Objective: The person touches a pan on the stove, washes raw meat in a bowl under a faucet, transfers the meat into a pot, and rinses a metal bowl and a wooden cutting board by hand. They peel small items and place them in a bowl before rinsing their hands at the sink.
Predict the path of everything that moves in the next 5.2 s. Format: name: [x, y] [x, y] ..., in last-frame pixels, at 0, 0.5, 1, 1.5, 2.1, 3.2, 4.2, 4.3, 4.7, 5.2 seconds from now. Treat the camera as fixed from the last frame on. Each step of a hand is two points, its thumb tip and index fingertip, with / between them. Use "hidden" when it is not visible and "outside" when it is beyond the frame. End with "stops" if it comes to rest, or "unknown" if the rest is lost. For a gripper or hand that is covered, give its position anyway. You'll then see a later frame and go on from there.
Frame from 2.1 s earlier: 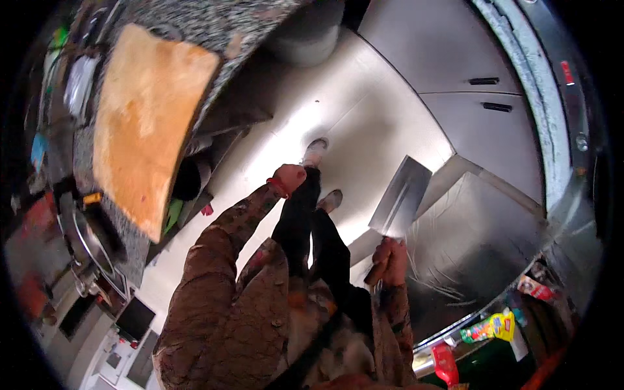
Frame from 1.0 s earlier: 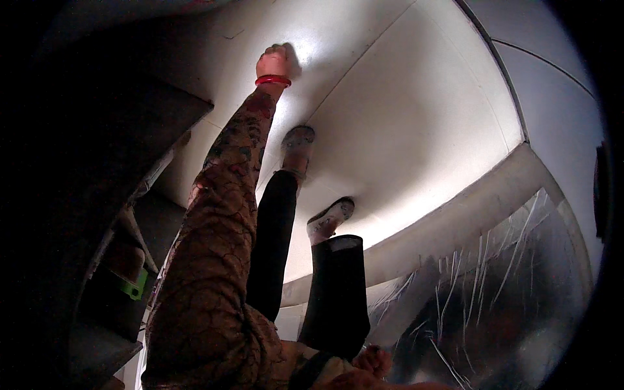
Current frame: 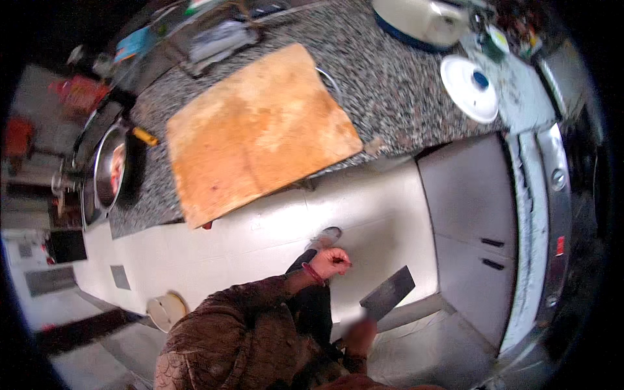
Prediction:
steel cleaver with wooden handle: [385, 295] [427, 200] [336, 105] [333, 142] [340, 126] [553, 237] hidden hidden hidden hidden
left hand: [346, 266]/[346, 263] [257, 207]/[256, 206] [210, 178]/[213, 175] [219, 146]/[221, 148] [213, 196]/[217, 191] [306, 168]/[312, 166] [452, 187]/[451, 190] [455, 184]/[456, 190] [466, 189]/[468, 193] [487, 200]/[486, 205]
right hand: [365, 313]/[361, 314] [406, 257]/[410, 260] [357, 152]/[365, 158] [359, 174]/[361, 178] [370, 157]/[372, 163] [540, 292]/[536, 296] unknown

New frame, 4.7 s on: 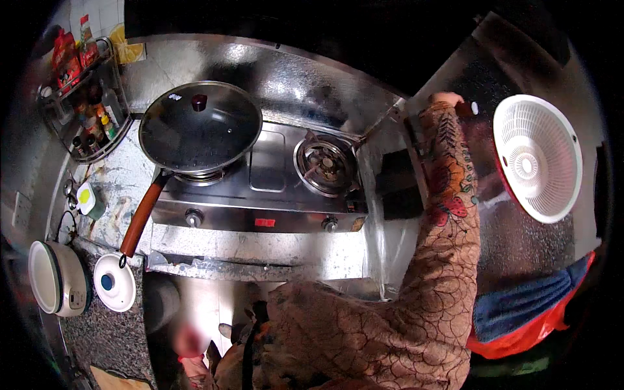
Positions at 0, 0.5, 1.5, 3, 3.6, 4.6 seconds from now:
left hand: [186, 327]/[189, 324] [194, 320]/[198, 321] outside outside outside unknown
right hand: [438, 103]/[443, 104] [341, 111]/[341, 108] [230, 247]/[229, 242] outside outside unknown

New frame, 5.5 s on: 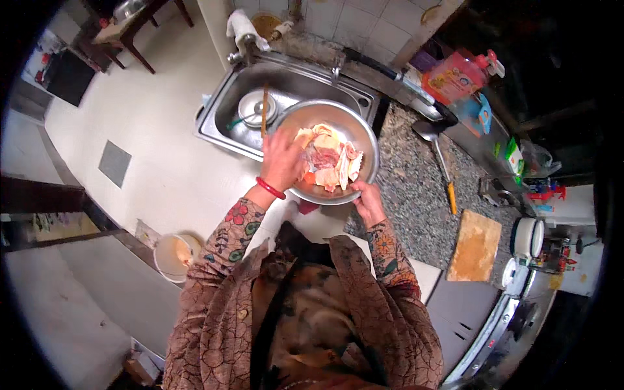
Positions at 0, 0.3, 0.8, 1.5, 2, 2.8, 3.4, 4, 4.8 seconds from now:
large metal bowl: [326, 152] [309, 135] [308, 124] [312, 120] [313, 116] [315, 122] [312, 117] [313, 127] [309, 126]
raw meat pieces: [329, 159] [311, 141] [306, 127] [311, 123] [313, 117] [314, 123] [309, 119] [309, 130] [306, 127]
metal faucet handle: [338, 60] [338, 60] [341, 61] [343, 63] [343, 64] [348, 69] [346, 66] stops
small round red food piece: [310, 178] [299, 161] [297, 146] [298, 143] [300, 138] [301, 143] [296, 138] [296, 149] [292, 146]
left hand: [306, 160]/[308, 138] [275, 144]/[272, 141] [278, 140]/[280, 138] [277, 133]/[281, 131] [279, 131]/[282, 128] [279, 134]/[285, 126] [276, 130]/[280, 125] [274, 137]/[279, 134] [272, 135]/[279, 129]
right hand: [355, 185]/[352, 179] [342, 165]/[338, 162] [338, 75]/[349, 81] [349, 79]/[354, 80] [350, 78]/[355, 81] [356, 87]/[361, 85] [355, 82]/[357, 82] stops

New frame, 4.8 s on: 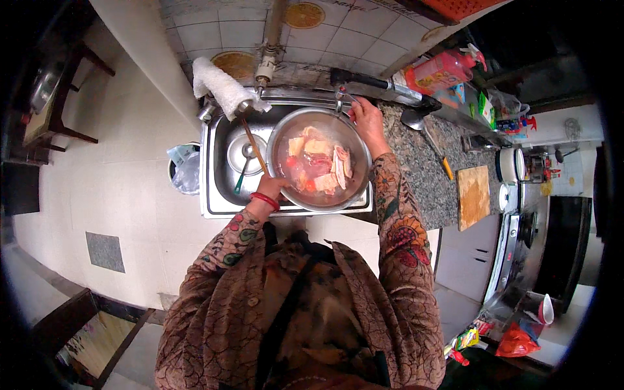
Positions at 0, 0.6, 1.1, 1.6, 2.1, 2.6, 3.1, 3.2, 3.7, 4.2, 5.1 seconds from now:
large metal bowl: [319, 160] [319, 164] [335, 182] [342, 182] [352, 185] [401, 208] [453, 226] [461, 227] [488, 220] [492, 204] [497, 198]
raw meat pieces: [317, 163] [317, 162] [323, 183] [334, 186] [348, 179] [400, 205] [449, 222] [457, 223] [487, 218] [492, 203] [493, 200]
left hand: [287, 183]/[288, 172] [287, 186]/[288, 179] [299, 206]/[301, 193] [306, 204]/[308, 189] [311, 201]/[314, 185] [372, 217]/[374, 203] [435, 229]/[435, 222] [445, 227]/[446, 221] [478, 218]/[478, 214] [485, 208]/[484, 204] [498, 189]/[494, 192]
right hand: [354, 104]/[353, 101] [341, 144]/[347, 139] [320, 190]/[315, 170] [340, 183]/[346, 161] [350, 192]/[362, 168] [393, 227]/[404, 201] [448, 234]/[455, 222] [456, 235]/[461, 225] [493, 226]/[495, 223] [492, 215]/[496, 204] [494, 190]/[492, 184]

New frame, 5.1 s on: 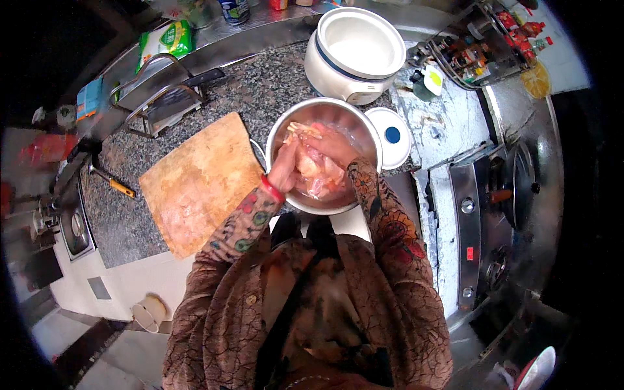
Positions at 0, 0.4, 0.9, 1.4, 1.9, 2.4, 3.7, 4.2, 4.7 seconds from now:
raw meat pieces: [315, 164] [321, 162] [319, 166] [328, 163] [323, 170] [324, 157] [304, 166] [305, 161] [310, 141]
left hand: [299, 138]/[311, 144] [305, 139]/[317, 141] [304, 141]/[316, 149] [317, 175]/[324, 165] [314, 151]/[320, 150] [313, 163]/[301, 144] [301, 164]/[311, 158] [304, 164]/[314, 156] [314, 141]/[324, 134]
right hand: [308, 141]/[310, 129] [327, 145]/[321, 147] [321, 143]/[319, 137] [347, 157]/[336, 149] [324, 157]/[315, 153] [343, 136]/[336, 124] [314, 184]/[315, 160] [319, 185]/[324, 157] [323, 166]/[330, 136]

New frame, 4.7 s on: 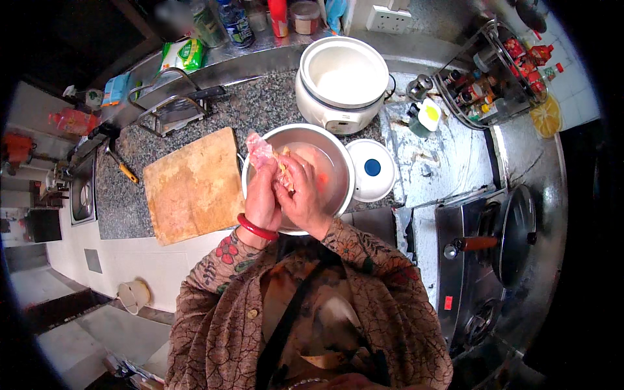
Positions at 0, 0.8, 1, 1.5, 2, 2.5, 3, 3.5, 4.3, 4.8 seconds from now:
raw meat pieces: [272, 161] [337, 91] [339, 86] stops
small round red food piece: [323, 179] [323, 179] [323, 179] [336, 155] [350, 130] [338, 75] [338, 75] [338, 75] hidden hidden
raw meat pieces with chicken leg: [293, 173] [293, 173] [293, 173] [293, 173] [293, 173] [294, 179] [287, 184] [291, 177] [328, 73] [344, 79]
left hand: [269, 161]/[282, 155] [335, 71]/[338, 78] [304, 111]/[310, 118] [256, 165]/[264, 166] [253, 178]/[258, 177] [285, 189]/[301, 201] [271, 175]/[291, 173] [283, 178]/[293, 175] [316, 76]/[329, 79] [283, 114]/[289, 115]
right hand: [278, 184]/[284, 158] [344, 91]/[344, 83] [326, 176]/[320, 167] [307, 191]/[305, 181] [335, 119]/[330, 117] [312, 146]/[310, 140] [278, 183]/[279, 178] [289, 192]/[294, 175] [321, 90]/[323, 76] [348, 134]/[347, 128]

